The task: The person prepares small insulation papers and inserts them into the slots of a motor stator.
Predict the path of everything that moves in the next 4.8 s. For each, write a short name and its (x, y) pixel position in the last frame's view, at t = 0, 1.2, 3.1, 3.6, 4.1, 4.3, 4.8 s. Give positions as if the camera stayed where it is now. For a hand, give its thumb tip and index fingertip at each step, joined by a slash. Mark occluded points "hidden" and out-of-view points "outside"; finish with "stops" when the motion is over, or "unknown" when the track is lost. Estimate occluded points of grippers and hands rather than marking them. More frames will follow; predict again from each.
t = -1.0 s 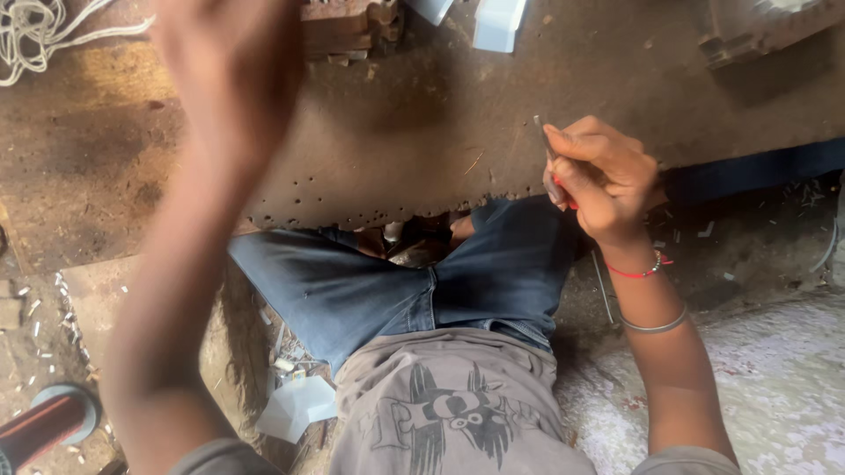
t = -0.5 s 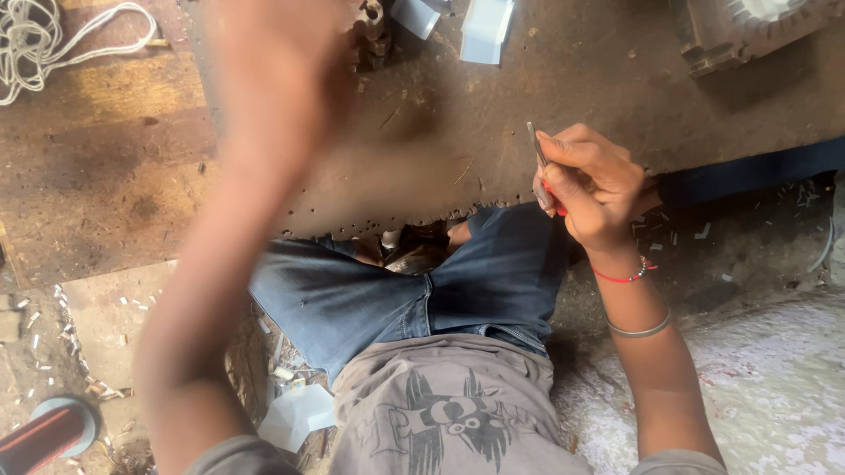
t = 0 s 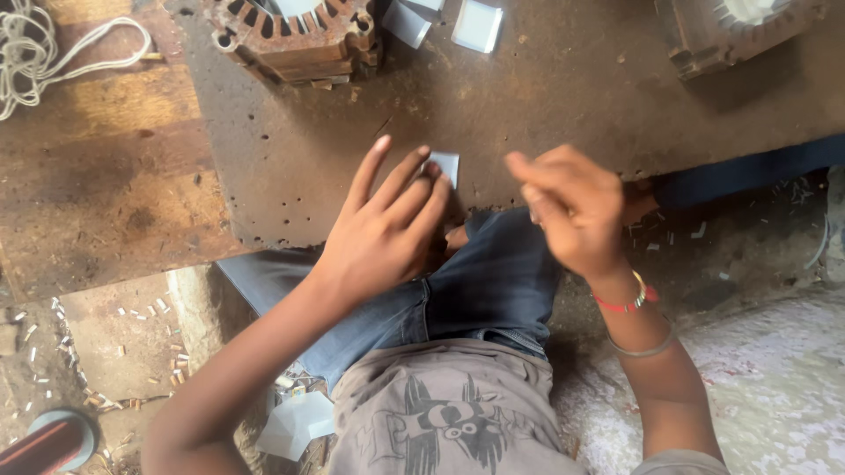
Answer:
small red-handled screwdriver: (533, 205) hidden (554, 159) (551, 158) (552, 163) (552, 162) (543, 186)
small white insulation paper: (444, 169) (425, 162) hidden hidden hidden hidden hidden
small white insulation paper: hidden hidden (476, 15) (476, 15) (476, 15) (478, 10) (448, 176)
left hand: (440, 226)/(446, 174) (420, 197)/(439, 172) unknown
right hand: (529, 181)/(511, 163) (499, 225)/(467, 213) (557, 152)/(549, 134) (552, 151)/(546, 132) (554, 156)/(549, 137) (555, 156)/(551, 135) (547, 164)/(534, 144)

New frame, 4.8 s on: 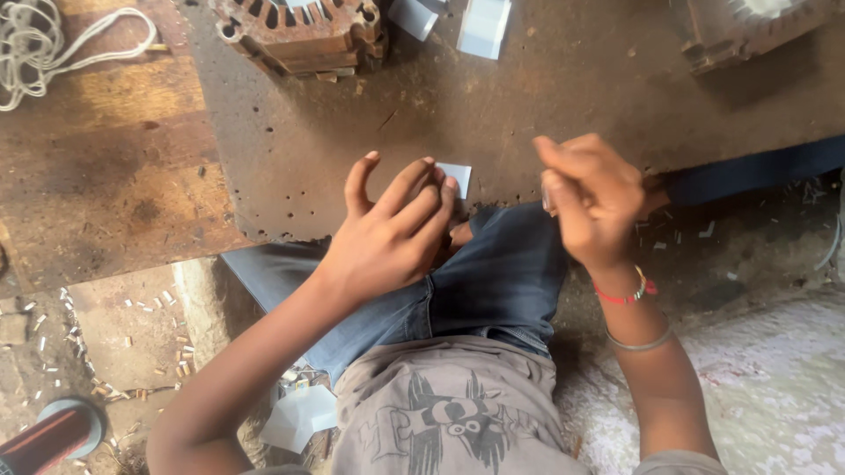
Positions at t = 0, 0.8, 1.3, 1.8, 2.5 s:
small red-handled screwdriver: (548, 191) (512, 192) hidden hidden (477, 216)
left hand: (459, 229)/(450, 176) (451, 218)/(457, 173) (435, 207)/(446, 182) (452, 230)/(452, 195) (450, 228)/(450, 185)
right hand: (553, 169)/(540, 149) (508, 195)/(494, 178) (539, 239)/(505, 226) (518, 202)/(479, 175) (518, 211)/(481, 211)

